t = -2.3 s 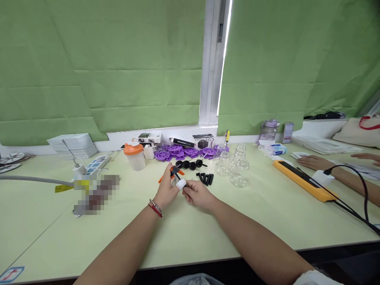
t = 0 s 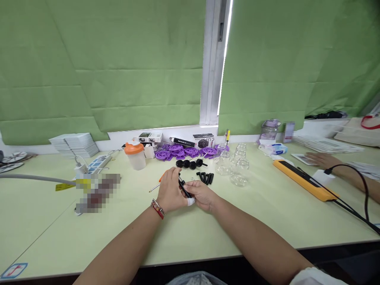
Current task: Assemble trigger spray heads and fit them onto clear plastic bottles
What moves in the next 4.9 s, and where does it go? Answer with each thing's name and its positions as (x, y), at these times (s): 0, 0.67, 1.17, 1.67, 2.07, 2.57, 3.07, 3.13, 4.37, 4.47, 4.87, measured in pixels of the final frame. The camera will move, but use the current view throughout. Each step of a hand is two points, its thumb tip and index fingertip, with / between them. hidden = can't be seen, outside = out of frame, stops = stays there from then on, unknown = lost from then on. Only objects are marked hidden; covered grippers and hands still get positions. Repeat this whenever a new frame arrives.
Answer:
black spray head with orange trigger: (181, 183) (181, 184) (175, 182) (180, 199) stops
left hand: (190, 196)/(184, 169) (190, 195)/(184, 173) (186, 191)/(180, 174) (183, 183)/(187, 186) (183, 184)/(188, 188) (183, 184)/(189, 188) (184, 183)/(190, 188) (183, 183)/(190, 187) (185, 184)/(186, 191) (185, 184)/(187, 191) (184, 184)/(189, 190)
right hand: (184, 187)/(181, 191) (184, 186)/(183, 191) (195, 175)/(194, 174) unknown

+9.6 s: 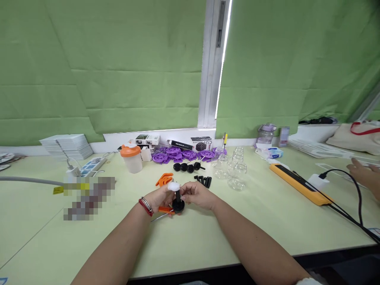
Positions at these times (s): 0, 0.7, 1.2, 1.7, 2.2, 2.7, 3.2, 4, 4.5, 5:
black spray head with orange trigger: (178, 204) (177, 204) (177, 205) (177, 204) (176, 194) (181, 185) (174, 187) (139, 189) (139, 189) (129, 186)
black spray head body: (197, 166) (197, 166) (197, 166) (197, 166) (197, 166) (197, 166) (197, 166) (197, 166) (197, 163) (148, 175)
left hand: (181, 186)/(187, 195) (181, 186)/(188, 195) (181, 186)/(189, 194) (181, 186)/(189, 194) (170, 174)/(185, 183) (195, 209)/(184, 174) (177, 182)/(175, 174) (137, 182)/(135, 177) (137, 178)/(135, 175) (158, 171)/(153, 170)
right hand: (180, 200)/(181, 196) (182, 200)/(181, 197) (181, 200)/(181, 199) (181, 198)/(180, 196) (185, 186)/(183, 189) (181, 190)/(179, 194) (179, 198)/(180, 202) (207, 171)/(205, 165) (205, 166)/(204, 168) (162, 185)/(164, 187)

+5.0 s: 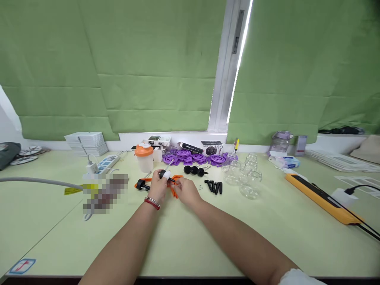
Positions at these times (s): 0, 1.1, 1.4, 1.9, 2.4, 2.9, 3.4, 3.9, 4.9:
black spray head body: (163, 174) (173, 179) (182, 181) (191, 185) (188, 185) (177, 179) (174, 178) (181, 182) (200, 195)
orange trigger lever with metal rod: (176, 182) (207, 170) (206, 177) (198, 184) (192, 183) (182, 175) (179, 174) (185, 177) (203, 193)
small metal spring: hidden hidden hidden hidden hidden hidden (190, 189) (194, 188) (189, 181)
left hand: (170, 171)/(165, 171) (180, 178)/(177, 174) (187, 182)/(184, 178) (195, 189)/(194, 176) (183, 177)/(188, 174) (173, 172)/(174, 167) (171, 171)/(171, 167) (177, 174)/(179, 173) (195, 185)/(197, 187)
right hand: (174, 185)/(175, 188) (210, 177)/(213, 182) (208, 182)/(211, 187) (203, 189)/(202, 193) (199, 190)/(199, 195) (191, 195)/(190, 193) (193, 198)/(193, 195) (201, 194)/(197, 193) (193, 182)/(188, 181)

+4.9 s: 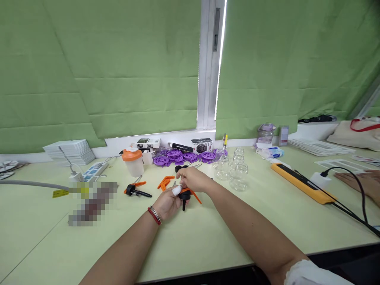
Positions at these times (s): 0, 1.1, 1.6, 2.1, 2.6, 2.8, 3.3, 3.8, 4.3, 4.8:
black spray head body: (185, 196) (186, 200) (178, 189) (171, 185) (168, 181) (169, 182) (171, 184) stops
orange trigger lever with metal rod: (192, 192) hidden (184, 182) (175, 174) (170, 173) (171, 173) (175, 175) stops
black plastic nozzle tube: (212, 184) (212, 184) (212, 184) (212, 184) (212, 181) (213, 177) (189, 190) stops
left hand: (184, 185)/(186, 187) (188, 193)/(191, 189) (186, 188)/(186, 185) (175, 179)/(175, 182) (174, 179)/(171, 178) (174, 179)/(171, 178) (179, 181)/(176, 179) (181, 189)/(177, 182) stops
right hand: (183, 183)/(178, 182) (185, 197)/(180, 198) (194, 179)/(189, 174) (213, 181)/(216, 183) (213, 183)/(216, 182) (214, 180)/(216, 182) (193, 191)/(192, 192) (192, 193)/(188, 194) (192, 191)/(186, 191) (191, 193)/(185, 195)

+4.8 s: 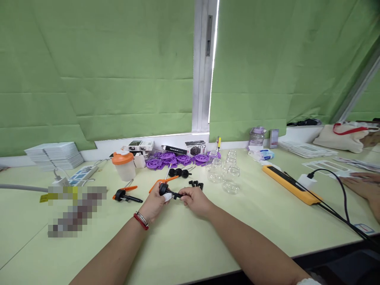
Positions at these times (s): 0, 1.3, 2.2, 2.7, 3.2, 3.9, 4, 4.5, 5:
black spray head body: (164, 189) (167, 181) (168, 181) (169, 183) (172, 189) (163, 192) (166, 199) (169, 210) (170, 210)
orange trigger lever with metal rod: (169, 180) (175, 182) (170, 179) (172, 179) (174, 179) (153, 206) (154, 211) (158, 219) (159, 220)
black plastic nozzle tube: (178, 196) (179, 201) (180, 205) (181, 204) (180, 206) (158, 191) (161, 193) (167, 200) (167, 201)
left hand: (174, 195)/(169, 187) (179, 199)/(168, 175) (183, 212)/(173, 175) (184, 211)/(175, 178) (183, 210)/(178, 179) (156, 183)/(166, 177) (161, 183)/(171, 183) (170, 188)/(177, 195) (171, 191)/(178, 196)
right hand: (183, 198)/(177, 199) (175, 198)/(172, 191) (177, 199)/(171, 197) (178, 198)/(172, 195) (179, 199)/(172, 197) (195, 181)/(192, 179) (193, 186)/(188, 185) (188, 195)/(187, 199) (188, 197)/(187, 199)

